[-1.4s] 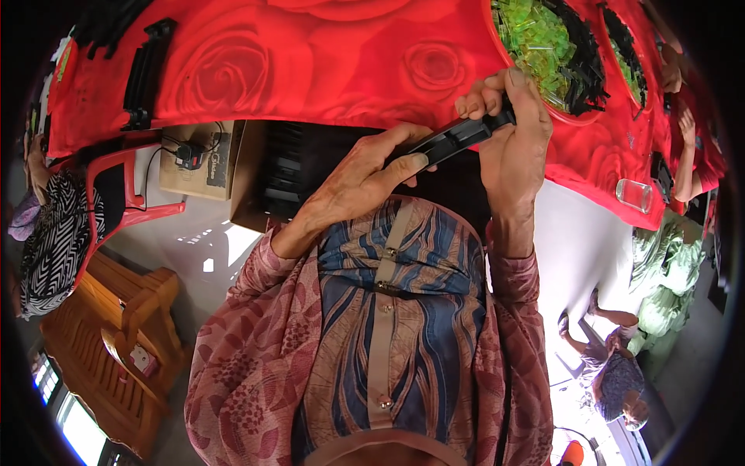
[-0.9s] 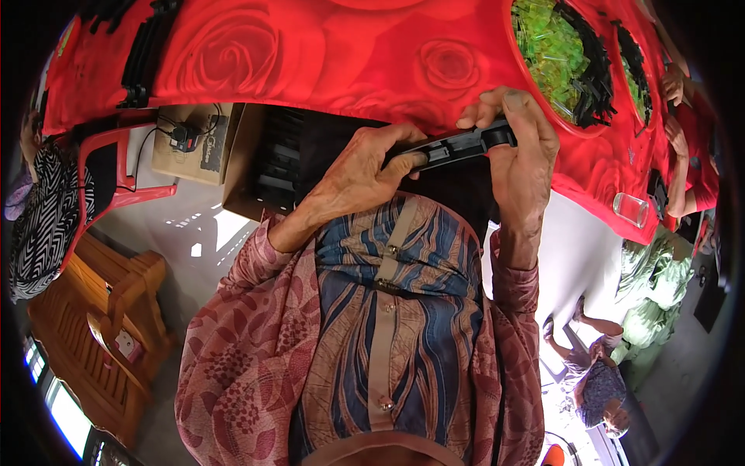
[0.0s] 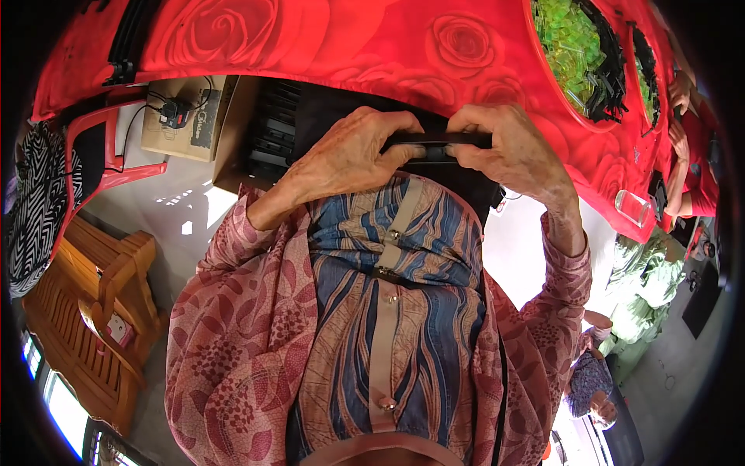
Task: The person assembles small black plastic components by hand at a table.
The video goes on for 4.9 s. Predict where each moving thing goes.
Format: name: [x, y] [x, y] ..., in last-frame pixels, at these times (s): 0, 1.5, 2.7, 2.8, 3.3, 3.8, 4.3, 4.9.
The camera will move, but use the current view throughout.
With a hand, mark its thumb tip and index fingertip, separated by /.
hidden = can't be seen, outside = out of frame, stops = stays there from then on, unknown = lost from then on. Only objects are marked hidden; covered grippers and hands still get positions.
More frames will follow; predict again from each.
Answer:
black plastic level frame: [435, 148] [399, 144] [349, 108] [352, 111] [365, 124] [367, 124] [353, 121] [347, 117]
left hand: [411, 151]/[413, 138] [379, 144]/[406, 116] [296, 7]/[343, 59] [309, 12]/[350, 67] [325, 19]/[365, 61] [332, 10]/[371, 58] [291, 11]/[307, 44] [282, 12]/[310, 49]
right hand: [457, 151]/[457, 142] [398, 160]/[402, 137] [359, 127]/[365, 151] [362, 127]/[366, 153] [371, 129]/[360, 144] [373, 126]/[357, 136] [382, 158]/[355, 101] [367, 142]/[353, 113]

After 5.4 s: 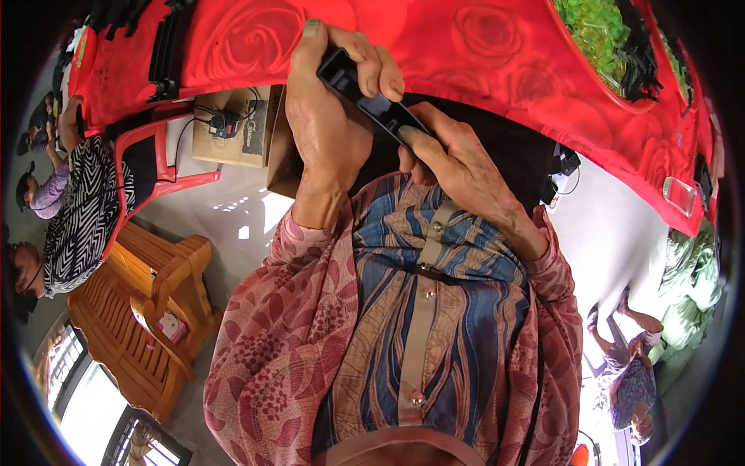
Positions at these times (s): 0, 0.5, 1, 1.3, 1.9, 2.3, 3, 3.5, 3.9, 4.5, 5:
black plastic level frame: [382, 112] [396, 106] [409, 81] [407, 94] [405, 76] [422, 97] [465, 127] [448, 118] [439, 119] [451, 105] [452, 94]
left hand: [305, 28]/[351, 56] [322, 14]/[364, 42] [345, 8]/[406, 27] [407, 147]/[417, 88] [411, 100]/[388, 61] [432, 113]/[411, 82] [460, 197]/[455, 114] [447, 150]/[441, 101] [447, 141]/[447, 95] [407, 156]/[443, 99] [453, 137]/[431, 99]
right hand: [404, 136]/[396, 135] [430, 127]/[431, 106] [430, 123]/[378, 72] [424, 135]/[369, 82] [507, 91]/[548, 36] [491, 91]/[515, 47] [492, 111]/[504, 63] [488, 102]/[499, 67] [473, 99]/[485, 62] [477, 92]/[485, 54] [477, 90]/[478, 45]

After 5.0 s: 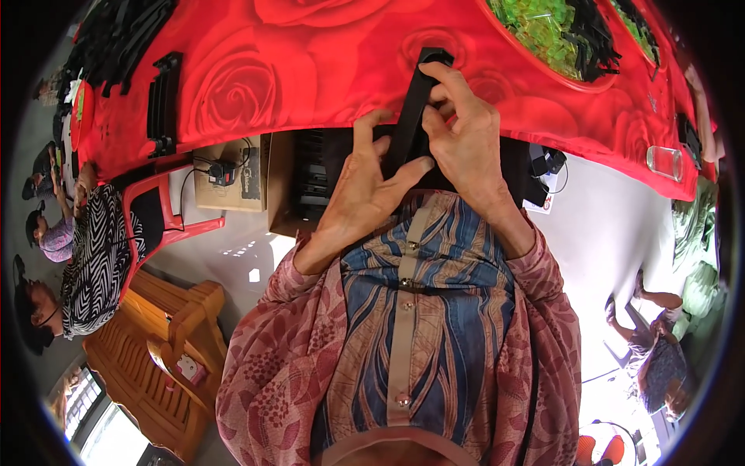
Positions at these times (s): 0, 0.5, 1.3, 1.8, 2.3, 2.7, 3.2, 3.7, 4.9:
black plastic level frame: [411, 119] [406, 107] [402, 44] [403, 45] [382, 53] [416, 118] [428, 162] [425, 172] [417, 178]
left hand: [418, 159]/[395, 127] [398, 142]/[395, 124] [432, 97]/[371, 55] [400, 87]/[356, 46] [378, 83]/[373, 72] [394, 136]/[396, 139] [407, 175]/[413, 160] [413, 177]/[412, 171] [404, 190]/[404, 175]
right hand: [434, 111]/[426, 68] [415, 112]/[412, 70] [410, 54]/[397, 65] [410, 51]/[394, 68] [445, 67]/[434, 53] [470, 83]/[482, 52] [460, 91]/[437, 102] [450, 99]/[430, 113] [433, 183]/[429, 167]

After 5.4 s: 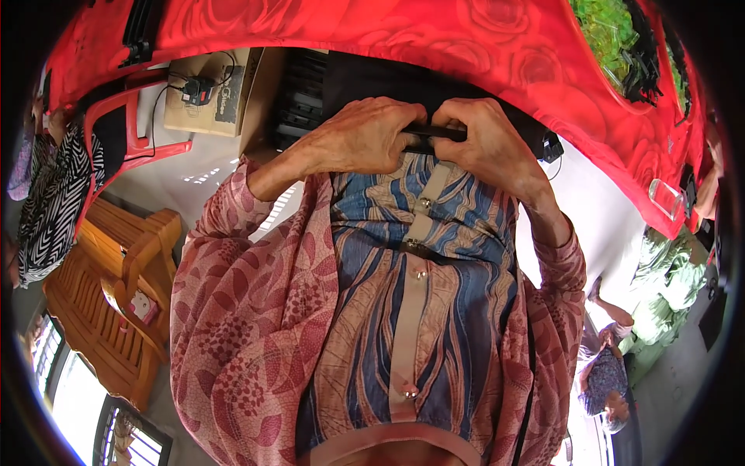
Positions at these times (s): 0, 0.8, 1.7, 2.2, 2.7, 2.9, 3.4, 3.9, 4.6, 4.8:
black plastic level frame: [428, 135] [464, 101] [469, 87] [485, 48] [446, 37] [451, 42] [455, 43] [455, 51] [427, 37] [423, 40]
left hand: [409, 140]/[412, 126] [414, 120]/[422, 75] [435, 114]/[432, 66] [458, 82]/[457, 46] [417, 35]/[453, 43] [423, 40]/[456, 47] [437, 60]/[452, 44] [437, 69]/[456, 57] [402, 31]/[438, 31] [419, 51]/[436, 43]
right hand: [440, 148]/[440, 131] [493, 129]/[503, 84] [510, 102]/[508, 61] [538, 62]/[539, 3] [524, 60]/[539, 36] [482, 52]/[495, 24] [479, 51]/[477, 5] [476, 56]/[473, 10] [520, 60]/[529, 32] [520, 68]/[524, 40]

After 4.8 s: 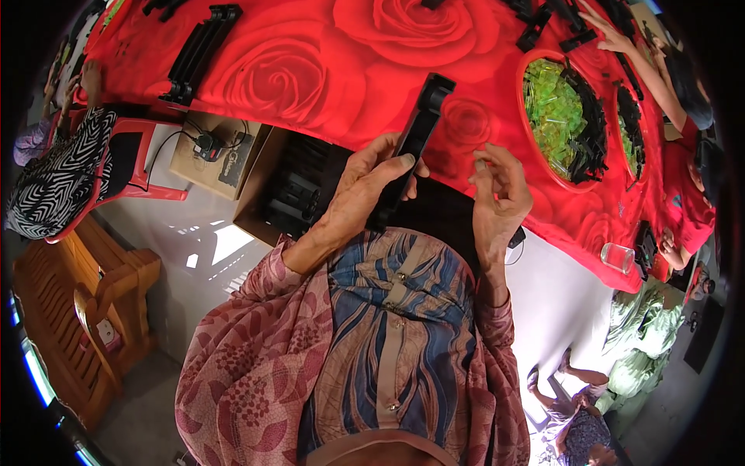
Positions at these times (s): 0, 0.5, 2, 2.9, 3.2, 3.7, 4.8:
black plastic level frame: [411, 149] [384, 129] [368, 143] [216, 50] [221, 45] [219, 45] [218, 54]
left hand: [407, 158]/[420, 152] [376, 139]/[390, 147] [372, 177]/[363, 154] [226, 56]/[211, 45] [227, 54]/[213, 49] [224, 50]/[203, 44] [412, 23]/[396, 4]
right hand: [481, 169]/[486, 147] [477, 164]/[482, 150] [479, 158]/[478, 149] [478, 158]/[476, 151] [477, 159]/[476, 150] [477, 159]/[476, 150] [468, 162]/[470, 153]

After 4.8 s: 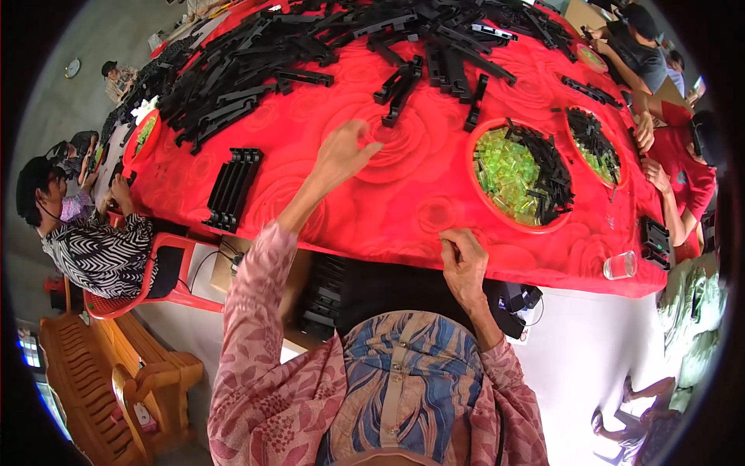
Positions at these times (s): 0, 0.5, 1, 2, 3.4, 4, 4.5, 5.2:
black plastic level frame: [403, 93] [394, 128] [402, 193] [409, 194] [418, 207] [422, 222] [423, 241] [428, 241]
small green bubble vial: hidden hidden hidden hidden hidden [470, 226] [432, 249] [432, 249]
left hand: [377, 145]/[363, 131] [396, 157]/[381, 150] [405, 245]/[387, 226] [414, 234]/[396, 207] [399, 209]/[417, 204] [405, 224]/[422, 226] [402, 244]/[415, 240] [413, 250]/[423, 246]
right hand: [446, 244]/[445, 236] [443, 242]/[441, 236] [449, 250]/[450, 244] [402, 210]/[431, 180] [520, 187]/[525, 181] [474, 229]/[478, 211] [441, 244]/[445, 239] [438, 249]/[442, 245]

